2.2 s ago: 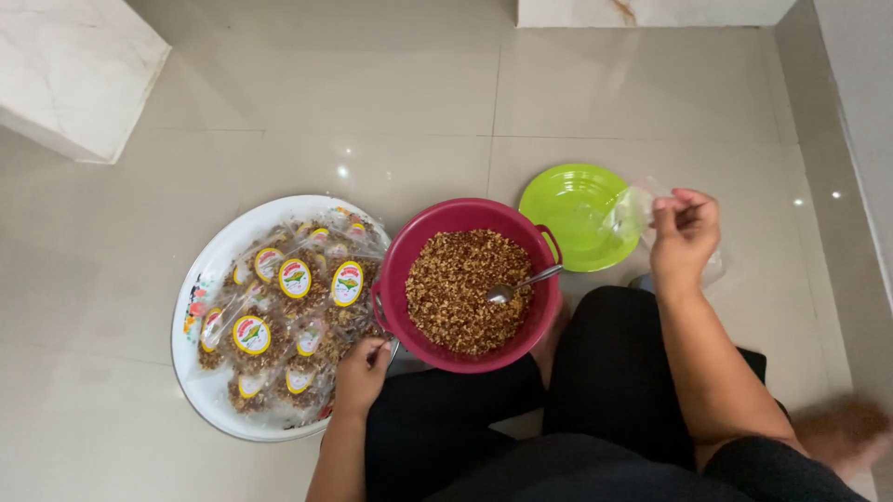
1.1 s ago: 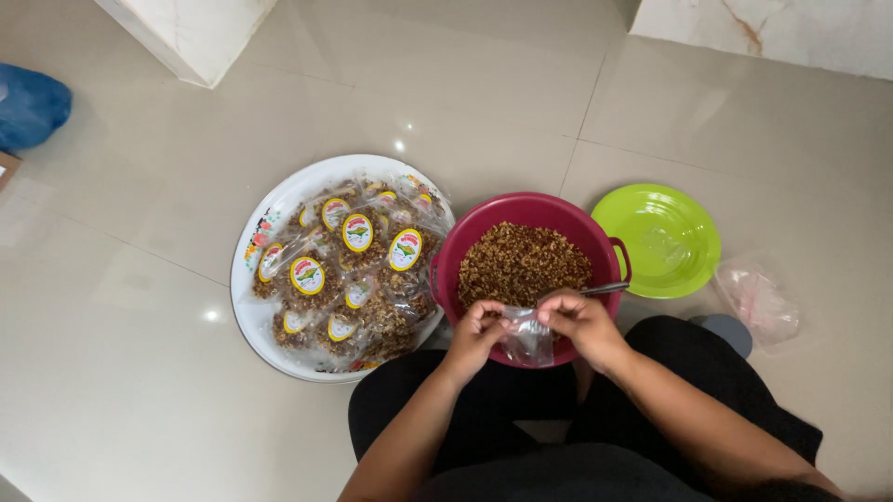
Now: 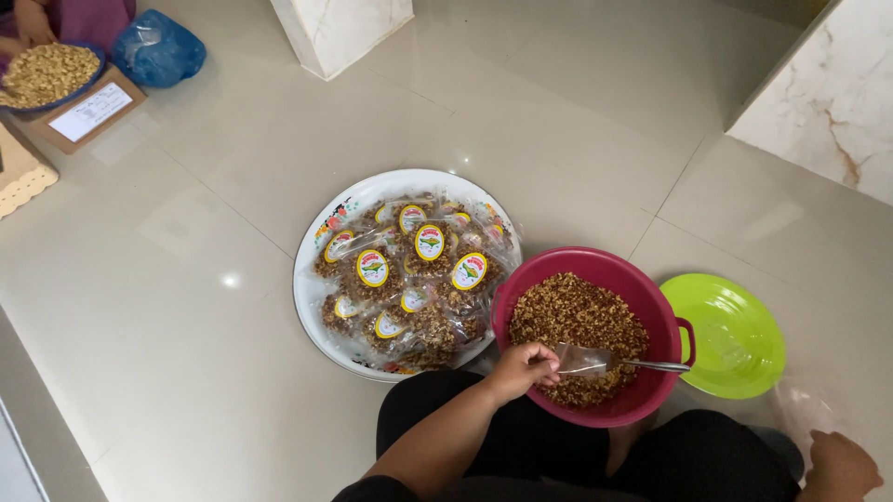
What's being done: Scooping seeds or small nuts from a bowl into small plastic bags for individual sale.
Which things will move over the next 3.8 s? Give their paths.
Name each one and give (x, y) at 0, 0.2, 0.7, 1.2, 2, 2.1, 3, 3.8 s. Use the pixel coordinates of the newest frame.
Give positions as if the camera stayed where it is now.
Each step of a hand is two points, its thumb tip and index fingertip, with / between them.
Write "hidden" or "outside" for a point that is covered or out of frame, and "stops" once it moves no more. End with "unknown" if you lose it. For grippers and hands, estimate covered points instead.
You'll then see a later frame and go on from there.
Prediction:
left hand: (556, 364)/(557, 363) (558, 364)/(557, 363) (587, 384)/(577, 380) (576, 373)/(570, 372) (569, 365)/(575, 359) (569, 367)/(573, 360) (568, 369)/(580, 363) (577, 386)/(576, 356)
right hand: (817, 477)/(818, 436) (833, 383)/(854, 380) (587, 371)/(592, 369) (587, 377)/(577, 365) (602, 365)/(603, 358) (603, 365)/(603, 355) (598, 368)/(593, 356) (590, 377)/(590, 373)

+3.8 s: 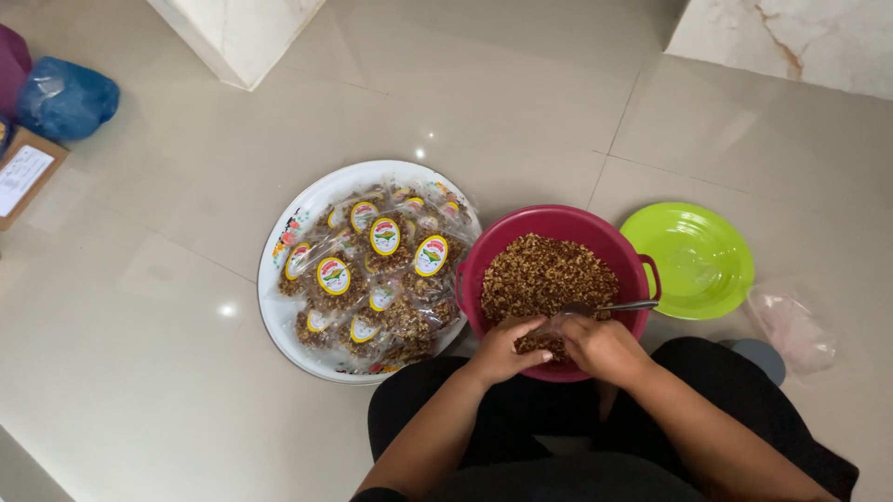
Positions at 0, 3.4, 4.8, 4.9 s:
small clear plastic bag: (547, 336) (519, 319) (516, 306) (515, 306)
metal spoon: (613, 308) (613, 308) (581, 279) (579, 282)
left hand: (550, 352)/(546, 321) (538, 331)/(529, 304) (535, 315)/(519, 289) (534, 314)/(519, 290)
right hand: (562, 340)/(562, 335) (777, 298)/(800, 270) (596, 270)/(595, 272) (596, 273)/(595, 275)

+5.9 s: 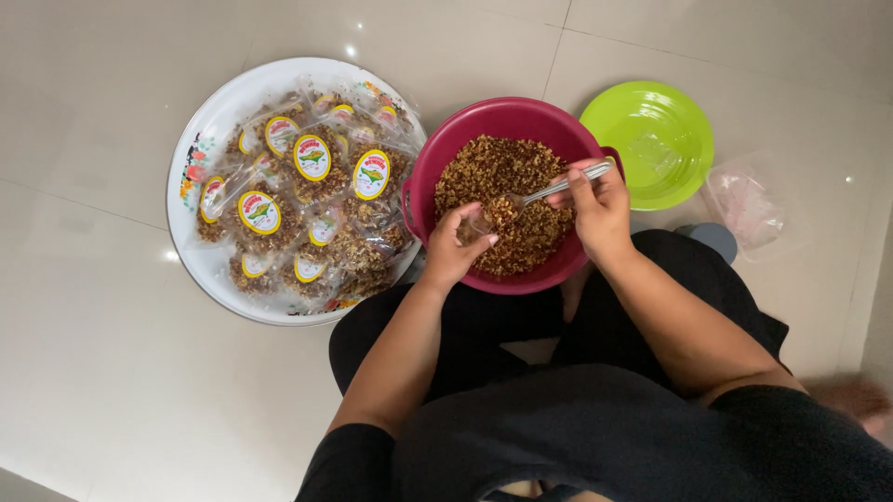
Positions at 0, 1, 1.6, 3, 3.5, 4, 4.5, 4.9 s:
metal spoon: (543, 192) (546, 186) (527, 206) (529, 205) (538, 192) (526, 205) (551, 183) (539, 194)
right hand: (575, 171)/(574, 167) (576, 178)/(569, 177) (541, 193)/(538, 195) (550, 195)/(550, 191) (557, 175)/(551, 180) (538, 191)/(532, 196) (594, 157)/(587, 157) (576, 172)/(569, 169)

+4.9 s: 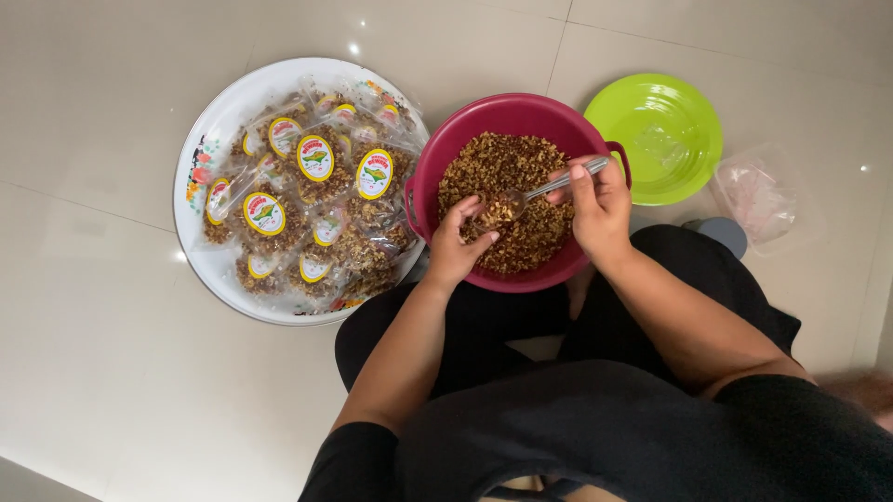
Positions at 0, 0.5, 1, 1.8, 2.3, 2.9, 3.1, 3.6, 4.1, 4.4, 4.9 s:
small clear plastic bag: (479, 224) (478, 226) (474, 229) (482, 241) (499, 254) (500, 249) (502, 250) (507, 250) (503, 246) (504, 244) (495, 243)
metal spoon: (543, 190) (534, 201) (573, 209) stops
left hand: (497, 235)/(475, 196) (496, 236)/(474, 197) (497, 233)/(480, 207) (498, 236)/(485, 229) (501, 244)/(501, 237) (496, 247)/(494, 239) (493, 245)/(494, 241) (499, 253)/(495, 247) (497, 239)/(495, 233) (495, 240)/(496, 235) (487, 234)/(484, 223)
right hand: (580, 167)/(573, 164) (561, 187)/(560, 182) (587, 203)/(585, 194) (491, 253)/(487, 221) (499, 250)/(496, 233) (506, 244)/(503, 240) (507, 240)/(504, 235) (509, 238)/(507, 235) (505, 239)/(502, 238) stops

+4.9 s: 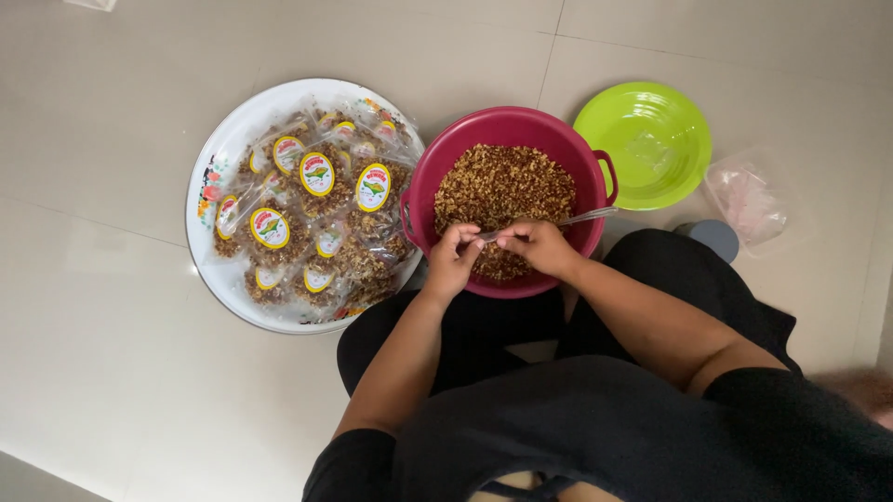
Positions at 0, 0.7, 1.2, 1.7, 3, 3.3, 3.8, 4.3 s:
left hand: (482, 241)/(479, 231) (492, 245)/(488, 240) (490, 246)/(489, 242) (488, 244)/(489, 241) (497, 246)/(485, 238) (500, 251)/(489, 244) (506, 247)/(491, 250) (506, 258)/(499, 253)
right hand: (496, 245)/(495, 238) (494, 245)/(493, 242) (495, 245)/(495, 245) (498, 243)/(496, 242) (490, 261)/(493, 252) (488, 272)/(493, 265) (491, 247)/(503, 265) (492, 241)/(497, 257)

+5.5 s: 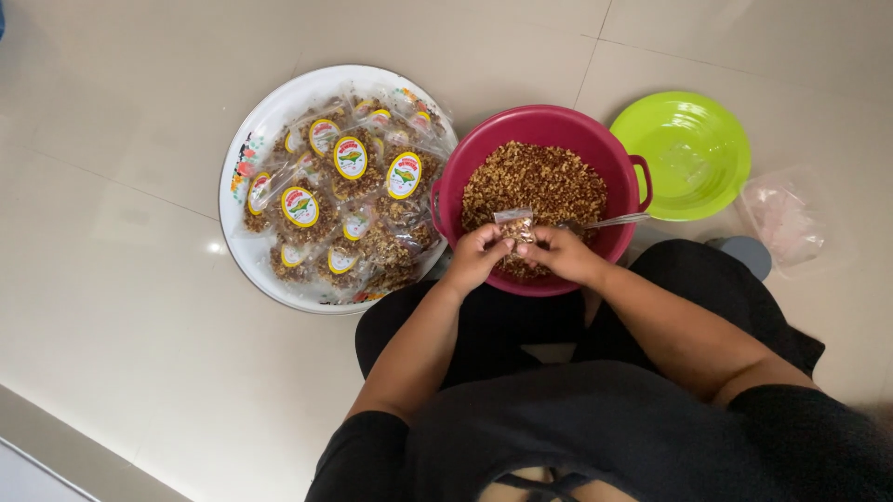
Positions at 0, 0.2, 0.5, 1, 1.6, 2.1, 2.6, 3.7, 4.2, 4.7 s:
small clear plastic bag: (516, 233) (514, 238) (520, 248) (517, 234) (439, 219) (387, 245) (408, 238) stops
small nut piece: hidden hidden hidden hidden hidden hidden hidden (525, 239) (625, 365) hidden
left hand: (515, 243)/(509, 244) (523, 239)/(518, 234) (526, 247)/(520, 237) (515, 244)/(508, 244) (435, 236)/(427, 215) (375, 247)/(374, 233) (397, 254)/(393, 233) (430, 265)/(432, 256) (429, 267)/(433, 261) (426, 271)/(429, 266)
right hand: (517, 248)/(524, 256) (512, 256)/(521, 259) (516, 237)/(516, 243) (517, 250)/(526, 253) (648, 187)/(647, 182) (645, 210)/(646, 205) (552, 249)/(553, 246) (524, 238)/(526, 238) (634, 359)/(623, 355) (700, 328)/(691, 300)

